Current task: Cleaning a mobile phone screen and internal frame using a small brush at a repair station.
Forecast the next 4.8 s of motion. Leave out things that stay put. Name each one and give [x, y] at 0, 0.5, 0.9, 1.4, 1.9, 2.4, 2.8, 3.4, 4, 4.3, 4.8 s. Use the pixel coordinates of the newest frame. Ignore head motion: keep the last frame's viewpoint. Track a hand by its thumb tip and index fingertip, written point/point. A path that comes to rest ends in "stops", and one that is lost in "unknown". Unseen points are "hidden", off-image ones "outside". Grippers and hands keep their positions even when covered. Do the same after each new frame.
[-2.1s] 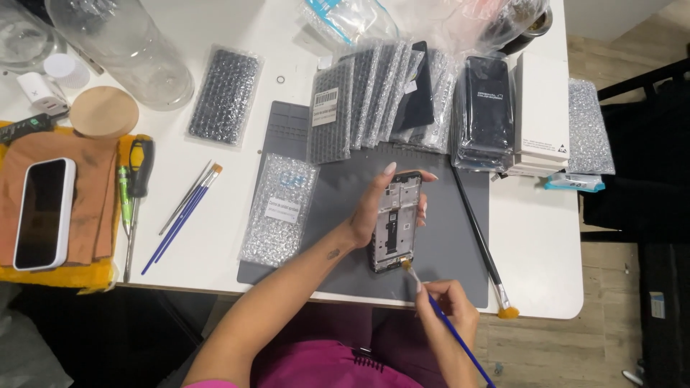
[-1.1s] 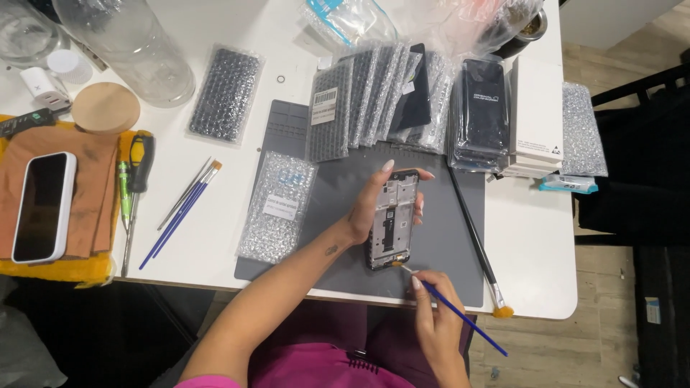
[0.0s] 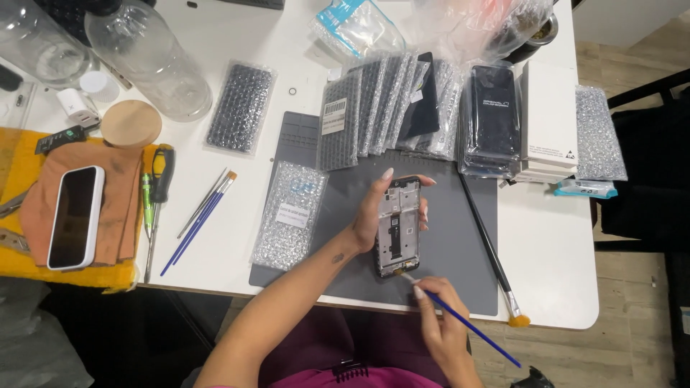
small blue brush: [456, 316] [463, 317] [464, 317] [465, 318] [455, 321] [450, 329] [443, 327] [490, 295] [459, 218] [458, 221] [450, 185]
left hand: [391, 171]/[433, 187] [387, 170]/[430, 185] [383, 171]/[426, 186] [386, 170]/[428, 186] [387, 170]/[430, 186] [387, 170]/[431, 185] [383, 169]/[427, 183] [382, 166]/[425, 179] [398, 185]/[426, 174] [396, 180]/[433, 180] [391, 182]/[415, 183]
right hand: [420, 292]/[415, 289] [428, 291]/[422, 290] [429, 291]/[423, 289] [433, 292]/[427, 290] [427, 293]/[421, 289] [420, 299]/[416, 296] [413, 297]/[407, 294] [454, 273]/[450, 273] [463, 247]/[477, 226] [464, 248]/[468, 233] [397, 281]/[418, 239]

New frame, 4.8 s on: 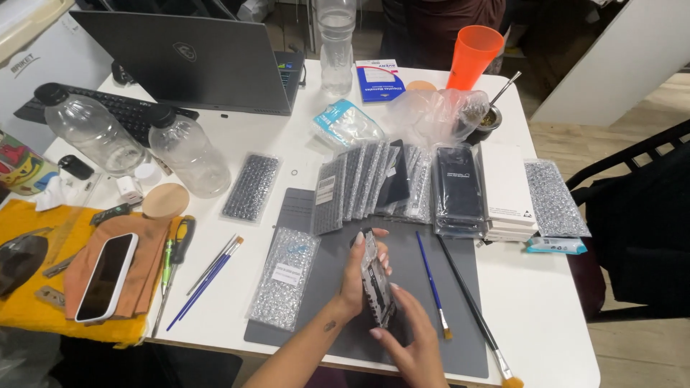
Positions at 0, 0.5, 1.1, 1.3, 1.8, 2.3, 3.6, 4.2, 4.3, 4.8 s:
phone screen with metal frame: [376, 280] [397, 282] [424, 272] [460, 259] [471, 270] [440, 269] [371, 285] [258, 177] [258, 180] [251, 181]
bubble wrap sleeve with white label: [284, 278] [274, 274] [311, 268] [345, 284] [369, 282] [376, 277] [374, 285] [259, 177] [259, 180] [254, 182]
left hand: [360, 235]/[384, 237] [353, 257]/[326, 227] [335, 285]/[292, 239] [363, 299]/[338, 260] [392, 295]/[366, 255] [405, 292]/[373, 248] [354, 292]/[346, 299] [248, 173]/[240, 190] [252, 172]/[244, 184] [302, 177]/[290, 173]
right hand: [374, 330]/[391, 289] [405, 302]/[397, 287] [416, 294]/[427, 268] [440, 282]/[465, 255] [443, 287]/[477, 254] [422, 282]/[432, 271] [396, 276]/[407, 261] [437, 300]/[431, 291] [440, 300]/[431, 292] [436, 302]/[426, 298]

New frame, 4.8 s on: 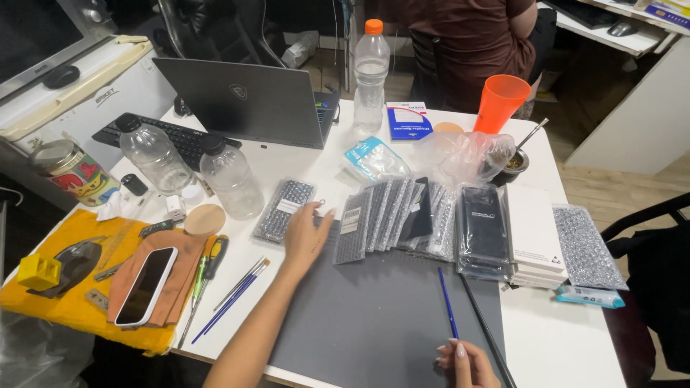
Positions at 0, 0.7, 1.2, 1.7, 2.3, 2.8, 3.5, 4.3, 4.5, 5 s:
bubble wrap sleeve with barcode label: [351, 227] [353, 226] [352, 226] [373, 217] [433, 307] [433, 316] [414, 293] [401, 320] [391, 306] [382, 295]
cracked black phone screen: hidden hidden hidden hidden [431, 311] [436, 323] [520, 356] [476, 338] [466, 340] [400, 356]
left hand: [332, 211]/[321, 206] [364, 220]/[330, 209] [363, 216]/[333, 210] [360, 237]/[361, 218] [428, 314]/[447, 309] [410, 323]/[446, 302] [403, 307]/[400, 270] [397, 345]/[403, 297] [393, 326]/[394, 285] [419, 324]/outside
right hand: [460, 348]/[450, 342] [458, 351]/[445, 347] [457, 351]/[445, 348] [463, 352]/[449, 347] [469, 349]/[470, 330] [467, 349]/[457, 339] [582, 387]/[562, 380] [530, 370]/[510, 355] [523, 368]/[502, 353] [449, 344]/[438, 337]

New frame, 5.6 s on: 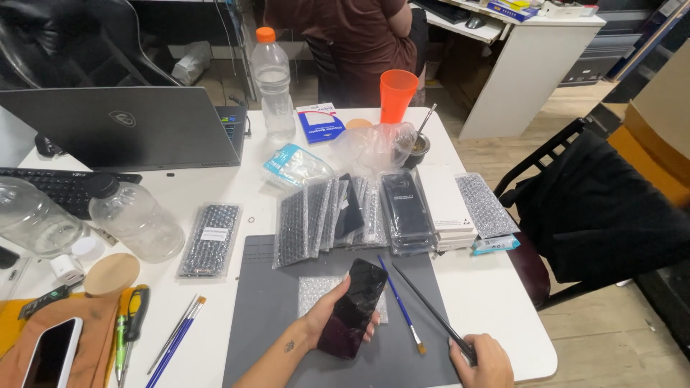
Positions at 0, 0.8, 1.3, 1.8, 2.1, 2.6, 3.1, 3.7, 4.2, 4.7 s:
large black brush: [440, 320] [520, 344] [509, 363] [510, 376] [513, 377] [511, 367] [509, 365] [501, 365] [499, 354] [494, 356]
right hand: [453, 344]/[466, 347] [504, 331]/[508, 320] [499, 334]/[507, 322] [497, 334]/[505, 320] [499, 335]/[507, 324] [500, 338]/[507, 324] [501, 336]/[511, 323] stops

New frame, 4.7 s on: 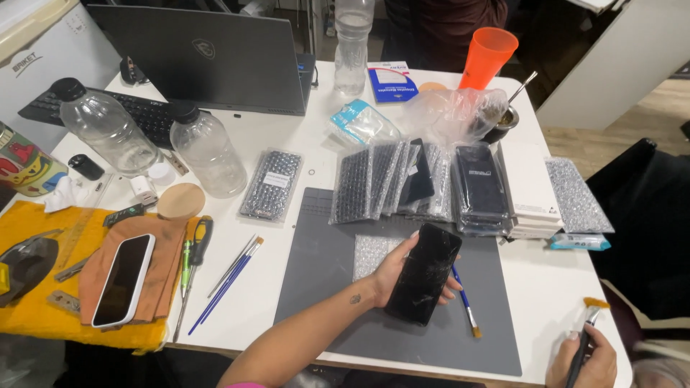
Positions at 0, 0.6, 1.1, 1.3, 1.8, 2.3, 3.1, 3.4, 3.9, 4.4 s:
cracked black phone screen: [424, 274] [422, 274] [418, 268] [418, 269] [420, 270] [420, 270] [427, 264] [444, 253] [435, 257] [434, 258]
large black brush: [578, 359] [587, 359] [590, 361] [590, 367] [588, 355] [583, 354] [584, 351] [503, 292] [460, 274] [448, 282]
left hand: [417, 231]/[460, 261] [416, 230]/[460, 261] [409, 227]/[453, 254] [409, 227]/[452, 253] [411, 227]/[454, 252] [414, 227]/[457, 252] [414, 221]/[463, 243] [429, 209]/[480, 231] [421, 216]/[463, 253] [414, 224]/[457, 263]
right hand: [574, 337]/[587, 328] [579, 344]/[595, 341] [587, 347]/[599, 350] [585, 346]/[599, 348] [579, 341]/[590, 340] [576, 338]/[587, 337] [572, 323]/[581, 315] [487, 290]/[501, 278] [458, 279]/[453, 279] [449, 288]/[442, 285]

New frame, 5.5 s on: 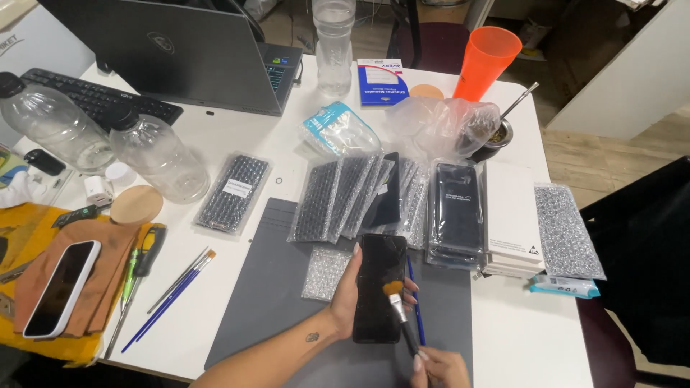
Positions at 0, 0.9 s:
cracked black phone screen: [379, 288] [363, 268]
left hand: [359, 244]/[410, 277] [333, 229]/[387, 261]

